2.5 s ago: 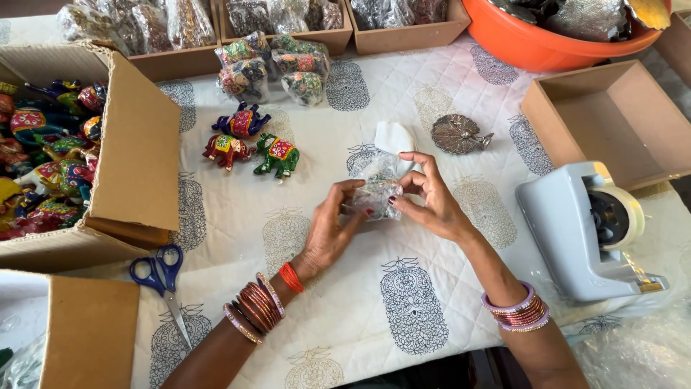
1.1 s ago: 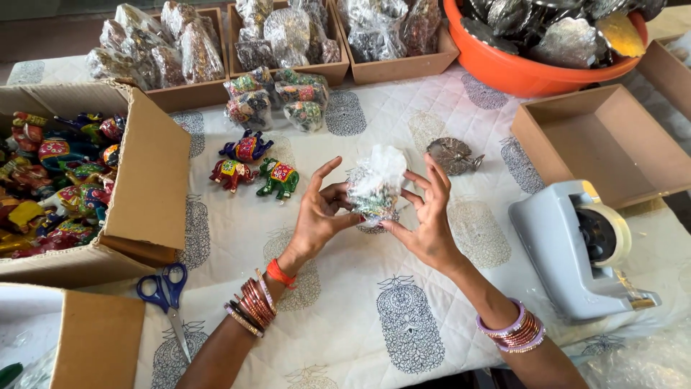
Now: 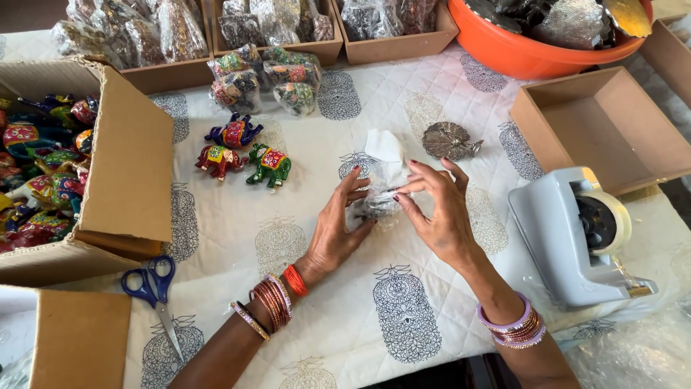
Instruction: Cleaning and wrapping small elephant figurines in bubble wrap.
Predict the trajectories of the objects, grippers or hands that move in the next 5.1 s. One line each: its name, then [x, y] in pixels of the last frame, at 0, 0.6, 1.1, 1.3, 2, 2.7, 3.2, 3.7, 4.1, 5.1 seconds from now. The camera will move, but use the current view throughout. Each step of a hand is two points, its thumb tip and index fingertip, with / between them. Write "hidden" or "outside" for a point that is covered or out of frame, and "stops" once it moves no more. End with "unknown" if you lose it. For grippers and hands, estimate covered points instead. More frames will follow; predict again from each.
bubble-wrapped elephant figurine: [380, 197] [385, 198] [385, 208] [381, 211] [367, 208] [371, 211] [368, 212] [368, 214] [368, 209] [367, 203]
left hand: [373, 225]/[359, 171] [374, 224]/[371, 191] [378, 230]/[373, 181] [378, 232]/[373, 179] [366, 220]/[369, 194] [363, 216]/[367, 199] [362, 212]/[360, 202] [380, 232]/[360, 205] [370, 222]/[364, 211] [368, 224]/[364, 205]
right hand: [397, 199]/[412, 163] [395, 219]/[450, 137] [393, 204]/[420, 150] [393, 204]/[414, 157] [389, 215]/[382, 176] [383, 262]/[380, 179] [380, 214]/[389, 171] [383, 211]/[394, 167] [387, 205]/[404, 158] [387, 208]/[400, 190]

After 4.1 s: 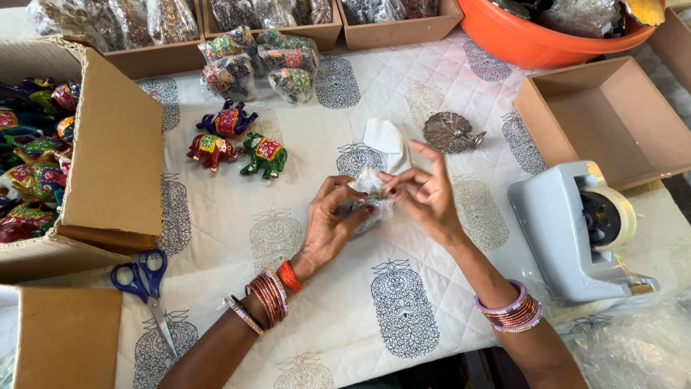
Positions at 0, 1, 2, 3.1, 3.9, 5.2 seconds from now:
left hand: [370, 212]/[363, 201] [368, 214]/[364, 194] [367, 208]/[356, 174] [367, 215]/[372, 179] [361, 216]/[372, 182] [367, 206]/[363, 186]
right hand: [388, 194]/[406, 146] [388, 198]/[402, 179] [379, 205]/[380, 179] [396, 190]/[416, 169] [384, 198]/[397, 186] [384, 207]/[384, 184]

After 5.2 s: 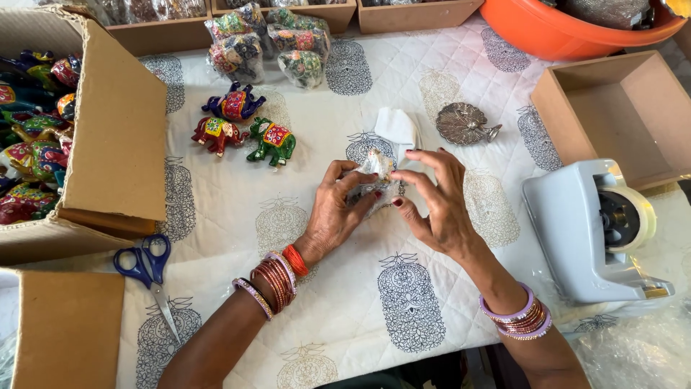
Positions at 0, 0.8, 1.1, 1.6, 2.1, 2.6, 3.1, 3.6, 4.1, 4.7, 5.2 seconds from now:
left hand: [376, 198]/[373, 177] [377, 200]/[372, 176] [376, 200]/[373, 178] [377, 202]/[378, 180] [380, 204]/[380, 182] [380, 207]/[381, 183] [381, 210]/[385, 187] [379, 207]/[381, 186] [378, 205]/[377, 186] [372, 194]/[360, 165] [380, 215]/[384, 186]
right hand: [395, 201]/[396, 177] [388, 204]/[391, 186] [401, 211]/[412, 204] [391, 211]/[398, 196] [394, 205]/[398, 191] [391, 204]/[396, 187] [391, 199]/[401, 161] [389, 198]/[395, 187] [389, 197]/[383, 178] [401, 182]/[395, 155] [392, 191]/[391, 163]

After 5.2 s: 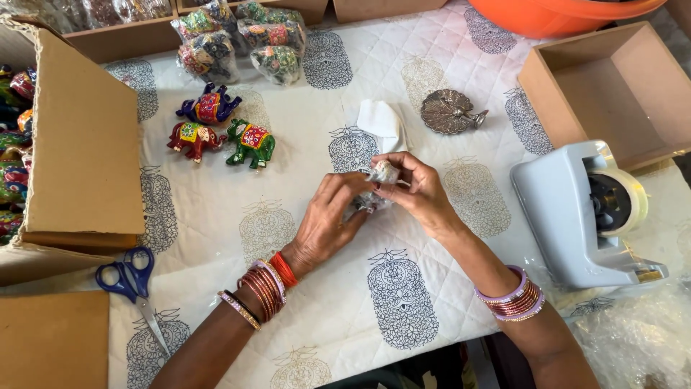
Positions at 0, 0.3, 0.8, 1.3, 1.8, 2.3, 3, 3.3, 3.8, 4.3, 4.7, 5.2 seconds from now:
bubble-wrapped elephant figurine: [374, 188] [366, 183] [372, 182] [373, 175] [370, 164] [369, 164] [361, 171] [364, 168] [363, 172] [355, 204] [352, 205] [335, 86]
green elephant figurine: [250, 143] [250, 143] [250, 143] [250, 143] [250, 143] [250, 143] [250, 143] [250, 143] [250, 143] [250, 143] [250, 143] [267, 146]
left hand: [368, 215]/[370, 186] [367, 207]/[351, 158] [343, 184]/[345, 152] [329, 162]/[357, 161] [339, 190]/[343, 151] [349, 180]/[342, 149] [341, 191]/[338, 163] [349, 203]/[339, 143] [333, 187]/[343, 147] [331, 185]/[332, 153] [310, 166]/[314, 148] [281, 143]/[253, 121]
right hand: [379, 190]/[377, 161] [378, 185]/[373, 155] [392, 168]/[392, 156] [392, 185]/[397, 165] [406, 170]/[404, 163] [400, 176]/[398, 172] [378, 196]/[368, 158] [378, 195]/[381, 144] [409, 169]/[388, 149] [370, 220]/[364, 197] [368, 215]/[339, 189] [345, 95]/[351, 61]

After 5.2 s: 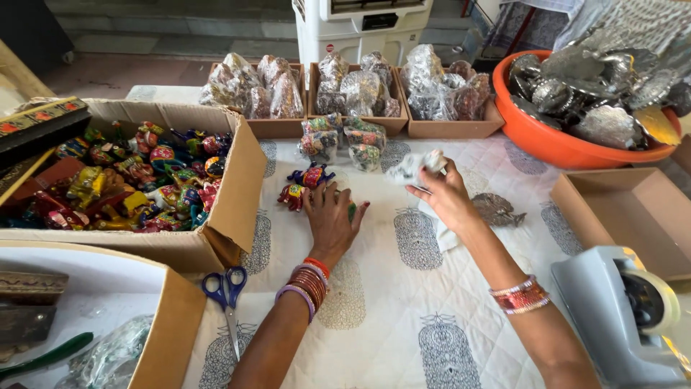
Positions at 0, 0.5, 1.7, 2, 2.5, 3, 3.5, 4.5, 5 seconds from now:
bubble-wrapped elephant figurine: [416, 170] [410, 121] [323, 156] [323, 163] [323, 166] [320, 162] [319, 168] stops
red elephant figurine: [293, 197] [293, 194] hidden hidden hidden hidden hidden [361, 229] hidden
dark blue elephant figurine: [312, 176] [309, 176] [383, 208] [386, 206] [385, 207] [387, 206] [387, 206] [383, 220] [396, 217]
green elephant figurine: [348, 209] [349, 203] [392, 241] [396, 242] [395, 242] [397, 241] [395, 240] [393, 259] [393, 259]
left hand: [363, 206]/[346, 188] [353, 192]/[337, 180] [385, 211]/[371, 195] [391, 214]/[381, 194] [390, 214]/[380, 193] [391, 215]/[381, 194] [389, 211]/[381, 195] [347, 201]/[343, 192] [389, 228]/[388, 206]
right hand: [419, 177]/[424, 157] [406, 119]/[423, 112] [333, 160]/[313, 143] [344, 160]/[315, 155] [334, 154]/[319, 143] [331, 167]/[318, 147] [387, 113]/[396, 87] [401, 272]/[412, 228] [409, 275]/[398, 262]

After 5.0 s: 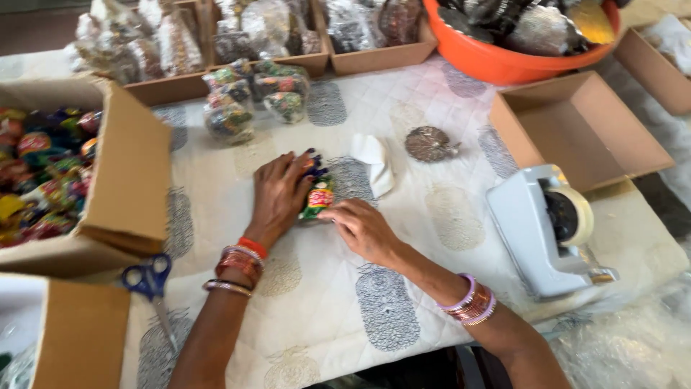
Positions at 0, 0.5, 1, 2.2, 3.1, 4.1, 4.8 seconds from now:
dark blue elephant figurine: [314, 166] [321, 169] [323, 178] [322, 189] [326, 186] [340, 185] [340, 185]
gray tape dispenser: [543, 232] [543, 232] [543, 232] [532, 201] [552, 197] stops
left hand: [308, 179]/[303, 156] [310, 168]/[308, 165] [329, 180]/[325, 170] [328, 190]/[325, 177] [331, 188]/[324, 177] [424, 301]/[437, 287] [461, 344]/[491, 333]
right hand: [335, 225]/[320, 214] [341, 220]/[328, 189] [374, 235]/[365, 212] [544, 251]/[600, 228] [519, 292]/[538, 266] [530, 316]/[521, 303] [531, 310]/[514, 303]

